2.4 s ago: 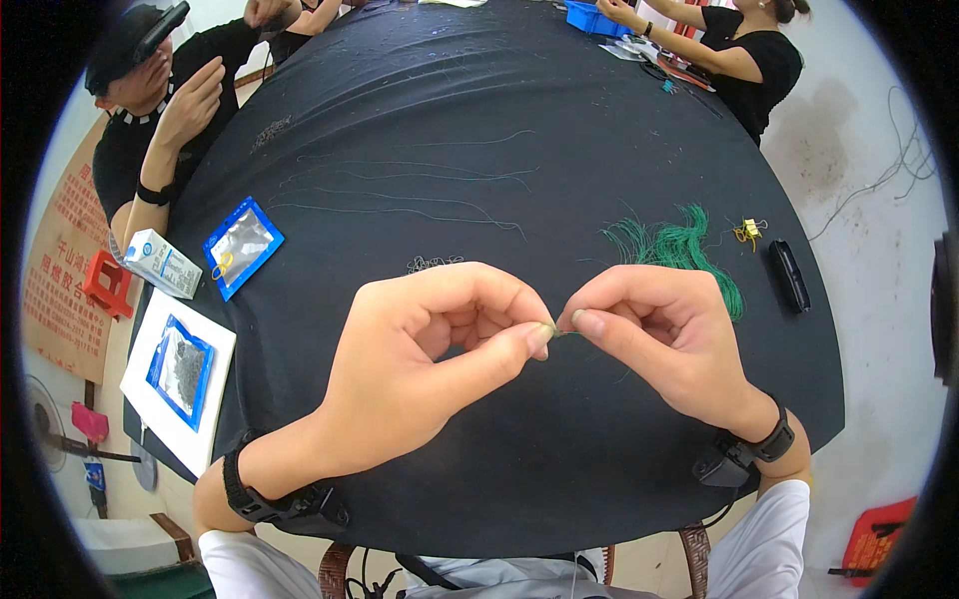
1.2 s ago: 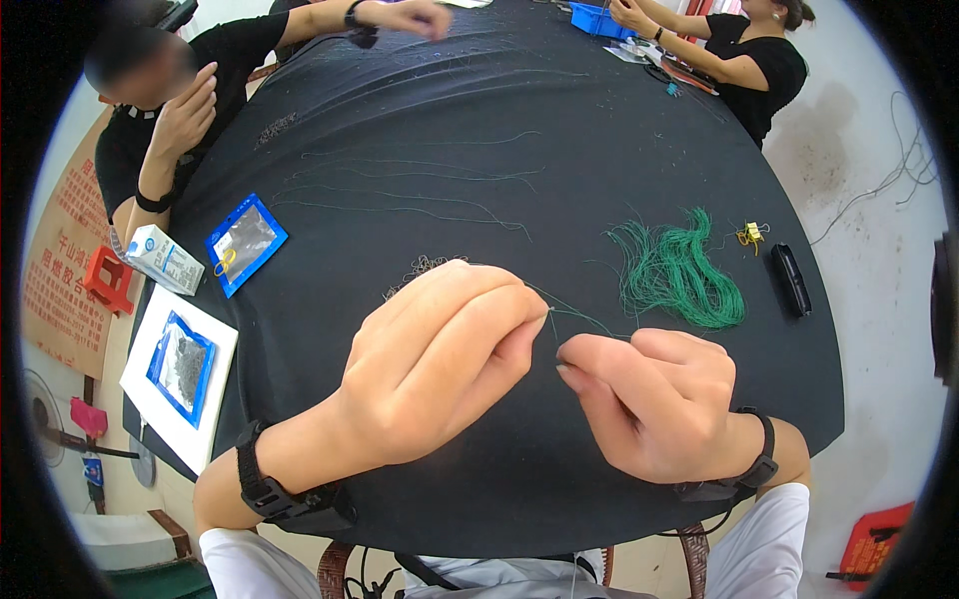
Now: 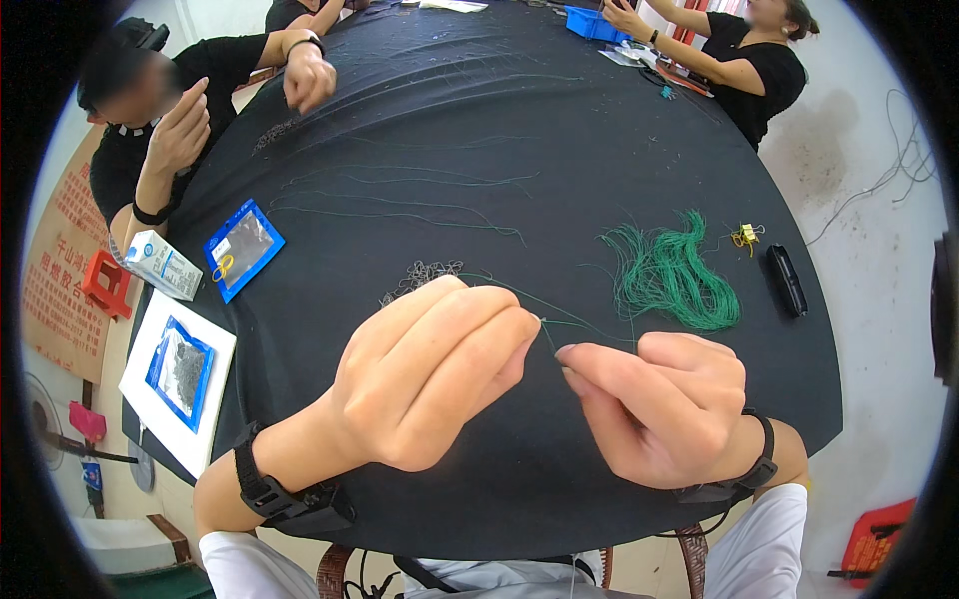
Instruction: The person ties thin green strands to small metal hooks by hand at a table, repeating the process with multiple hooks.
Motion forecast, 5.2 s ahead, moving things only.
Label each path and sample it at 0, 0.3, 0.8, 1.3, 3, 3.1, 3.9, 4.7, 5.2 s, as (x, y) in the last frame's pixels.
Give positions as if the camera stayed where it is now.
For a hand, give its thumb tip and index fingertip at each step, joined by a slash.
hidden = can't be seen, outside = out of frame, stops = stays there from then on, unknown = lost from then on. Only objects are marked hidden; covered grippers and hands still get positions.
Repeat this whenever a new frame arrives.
thin green strand: (578, 325) (578, 336) (562, 340) (570, 324) (570, 326) (569, 327) (549, 306) (530, 302) (579, 347)
small metal hook: (542, 319) (546, 330) (553, 340) (543, 324) (540, 323) (540, 323) (562, 372) (557, 355) (551, 338)
left hand: (503, 326)/(520, 314) (504, 335)/(521, 321) (514, 346)/(529, 333) (503, 325)/(520, 315) (501, 330)/(510, 314) (501, 330)/(510, 313) (525, 370)/(547, 361) (515, 353)/(532, 340) (516, 341)/(529, 332)
right hand: (581, 376)/(578, 350) (598, 376)/(587, 343) (595, 360)/(591, 322) (586, 376)/(588, 341) (577, 369)/(580, 345) (577, 371)/(579, 345) (606, 359)/(594, 313) (564, 382)/(552, 358) (586, 406)/(561, 365)

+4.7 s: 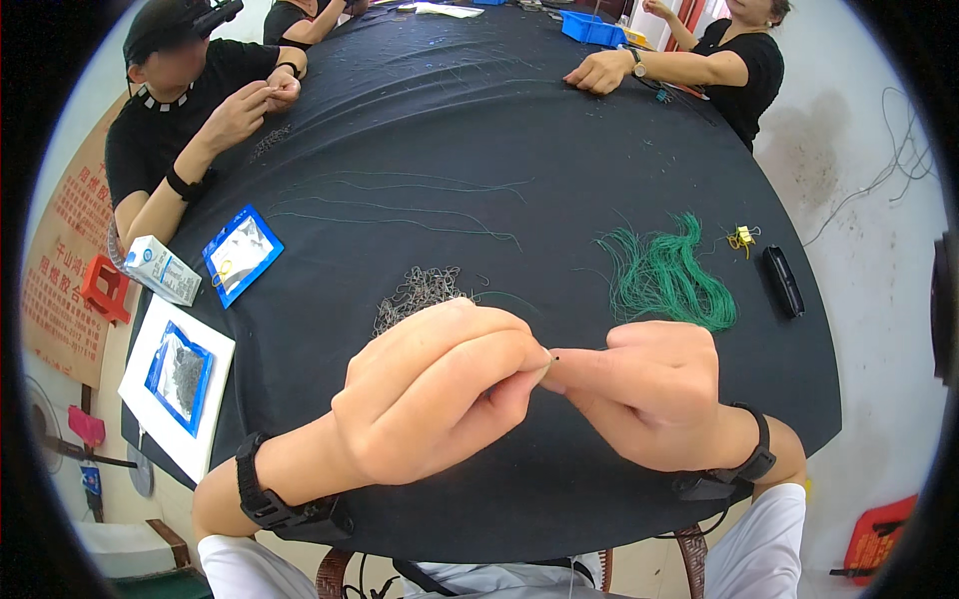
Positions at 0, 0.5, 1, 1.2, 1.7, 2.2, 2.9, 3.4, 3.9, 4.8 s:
thin green strand: (527, 305) (576, 350) (535, 316) (529, 316) (584, 357) (549, 309) (540, 313) (541, 320) (593, 350) (589, 360)
small metal hook: (554, 358) (549, 341) (569, 390) (567, 386) (555, 348) (570, 375) (570, 363) (561, 355) stops
left hand: (513, 356)/(530, 343) (514, 345)/(526, 335) (533, 384)/(543, 376) (529, 378)/(539, 375) (518, 354)/(530, 341) (535, 383)/(548, 366) (530, 370)/(550, 357) (524, 357)/(539, 343) (515, 360)/(537, 345) (518, 364)/(535, 345)
right hand: (563, 385)/(550, 362) (584, 409)/(559, 368) (594, 356)/(576, 334) (566, 379)/(553, 365) (584, 405)/(565, 377) (606, 347)/(589, 324) (600, 343)/(580, 326) (584, 359)/(559, 339) (595, 389)/(586, 361) (591, 405)/(577, 382)

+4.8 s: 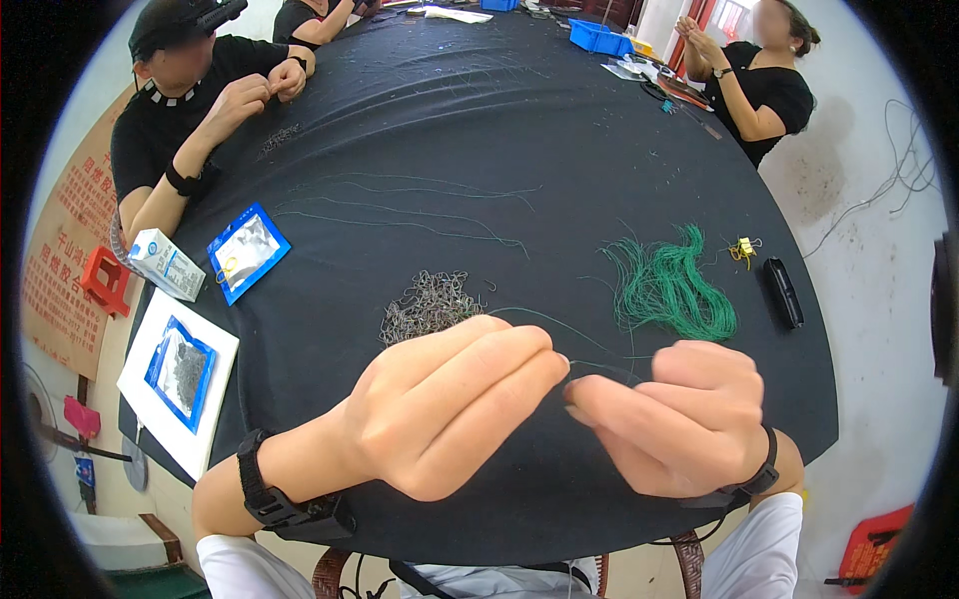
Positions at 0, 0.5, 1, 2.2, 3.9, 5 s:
thin green strand: (596, 365) (542, 334) (584, 335) (559, 333) (569, 344) (571, 335)
small metal hook: (571, 362) (577, 378) (575, 370) (571, 355) (566, 342) (570, 334)
left hand: (526, 368)/(546, 349) (535, 382)/(557, 365) (533, 373)/(554, 356) (538, 363)/(553, 346) (528, 341)/(542, 329) (523, 341)/(553, 312)
right hand: (597, 409)/(585, 386) (583, 366)/(568, 350) (615, 394)/(596, 363) (568, 376)/(563, 361) (584, 343)/(574, 328) (586, 337)/(571, 329)

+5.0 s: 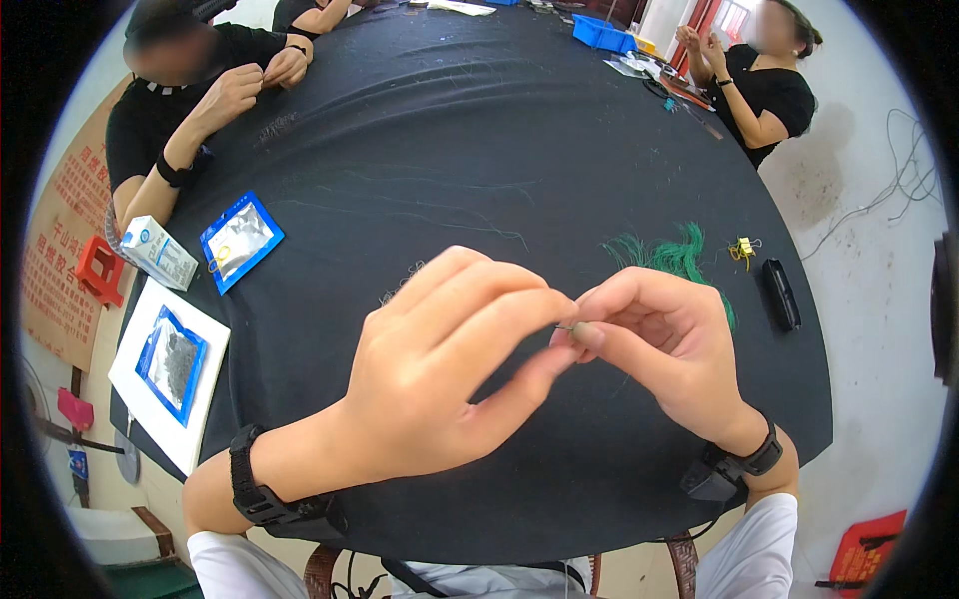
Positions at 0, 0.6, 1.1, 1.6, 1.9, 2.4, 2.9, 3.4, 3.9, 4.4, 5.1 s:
thin green strand: (574, 331) (535, 373) (536, 299) (611, 237) (632, 233) (537, 320) (564, 280) (575, 274) (578, 270) (578, 270) (591, 258)
small metal hook: (572, 329) (554, 338) (533, 329) (518, 327) (519, 327) (540, 320) (556, 342) (552, 351) (552, 350) (551, 348) (558, 355)
left hand: (524, 336)/(556, 307) (525, 342)/(532, 332) (528, 305)/(525, 303) (522, 300)/(518, 299) (518, 300)/(514, 302) (518, 330)/(524, 319) (525, 346)/(539, 333) stops
right hand: (589, 333)/(573, 324) (574, 336)/(561, 335) (664, 236)/(636, 236) (785, 158)/(760, 131) (784, 162)/(768, 146) (594, 293)/(578, 262) (566, 344)/(557, 343) (563, 355)/(552, 358) (572, 354)/(550, 353) (571, 350)/(547, 345) (577, 351)/(564, 345)

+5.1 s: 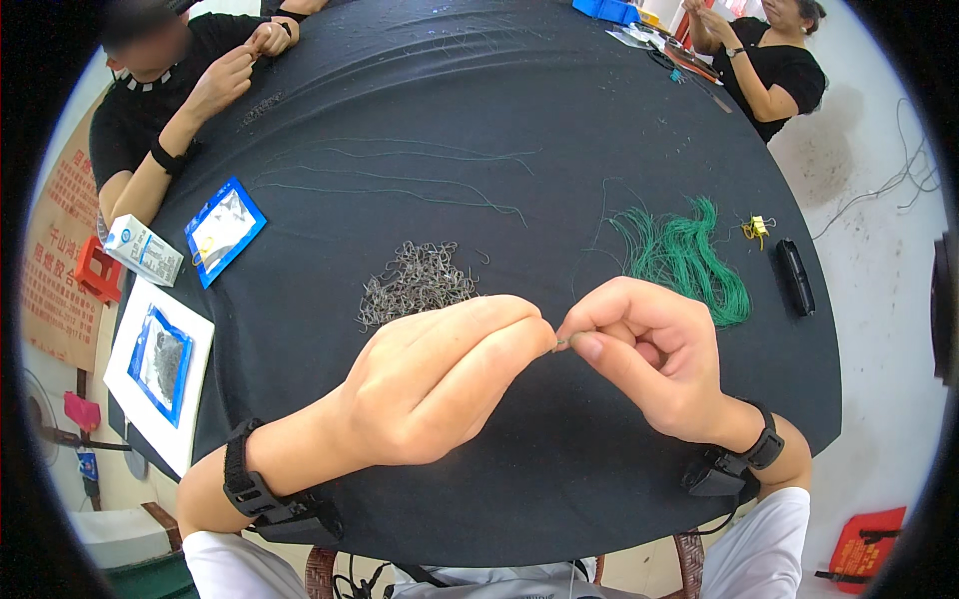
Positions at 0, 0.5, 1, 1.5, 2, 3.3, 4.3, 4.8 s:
thin green strand: (596, 240) (588, 239) (525, 218) (411, 124) (421, 129) (402, 123) stops
left hand: (510, 338)/(536, 326) (515, 331)/(533, 317) (443, 193)/(441, 188) (285, 140)/(288, 140) (283, 145)/(280, 148) (467, 295)/(463, 283) (470, 325)/(464, 315) (477, 330)/(471, 315)
right hand: (580, 342)/(564, 335) (570, 341)/(563, 332) (604, 253)/(599, 259) (555, 131)/(556, 137) (569, 127)/(571, 125) (582, 276)/(586, 267) (552, 273)/(549, 275) (548, 277)/(548, 278)

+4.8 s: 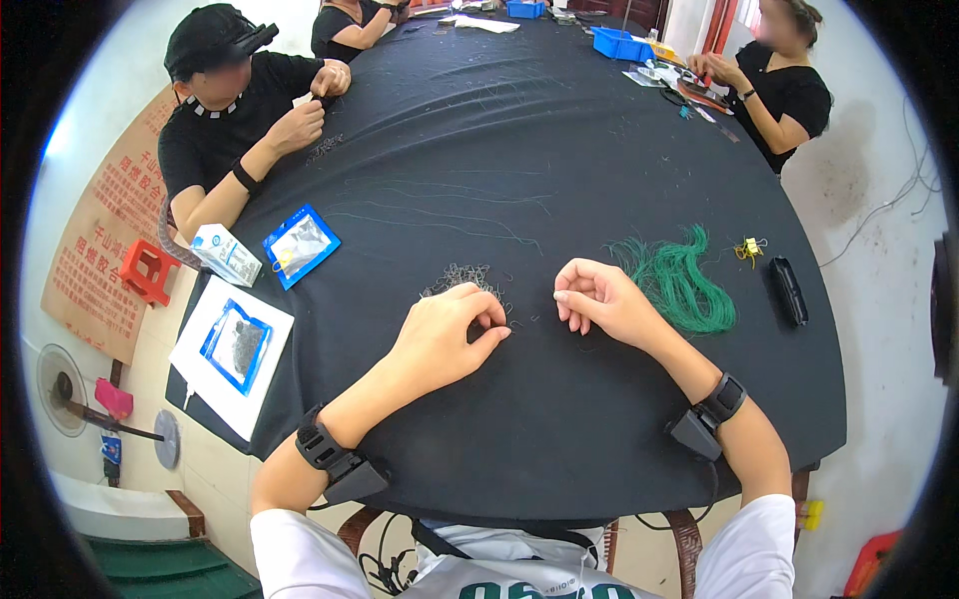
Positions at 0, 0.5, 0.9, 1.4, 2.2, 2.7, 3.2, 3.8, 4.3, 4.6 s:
small metal hook: hidden hidden hidden hidden hidden (526, 319) (548, 323) (603, 310) (600, 323) (597, 331)
left hand: (502, 333)/(498, 321) (506, 334)/(501, 324) (509, 336)/(507, 327) (507, 322)/(504, 315) (509, 315)/(508, 306) (516, 320)/(515, 311) (524, 331)/(528, 317) (572, 312)/(579, 292) (566, 323)/(578, 304) (561, 328)/(576, 310)
right hand: (559, 294)/(559, 295) (556, 296)/(557, 296) (556, 300)/(556, 300) (555, 298)/(548, 293) (555, 300)/(554, 303) (556, 301)/(557, 304) (579, 319)/(582, 315) (632, 318)/(636, 306) (625, 329)/(630, 312) (619, 337)/(627, 321)

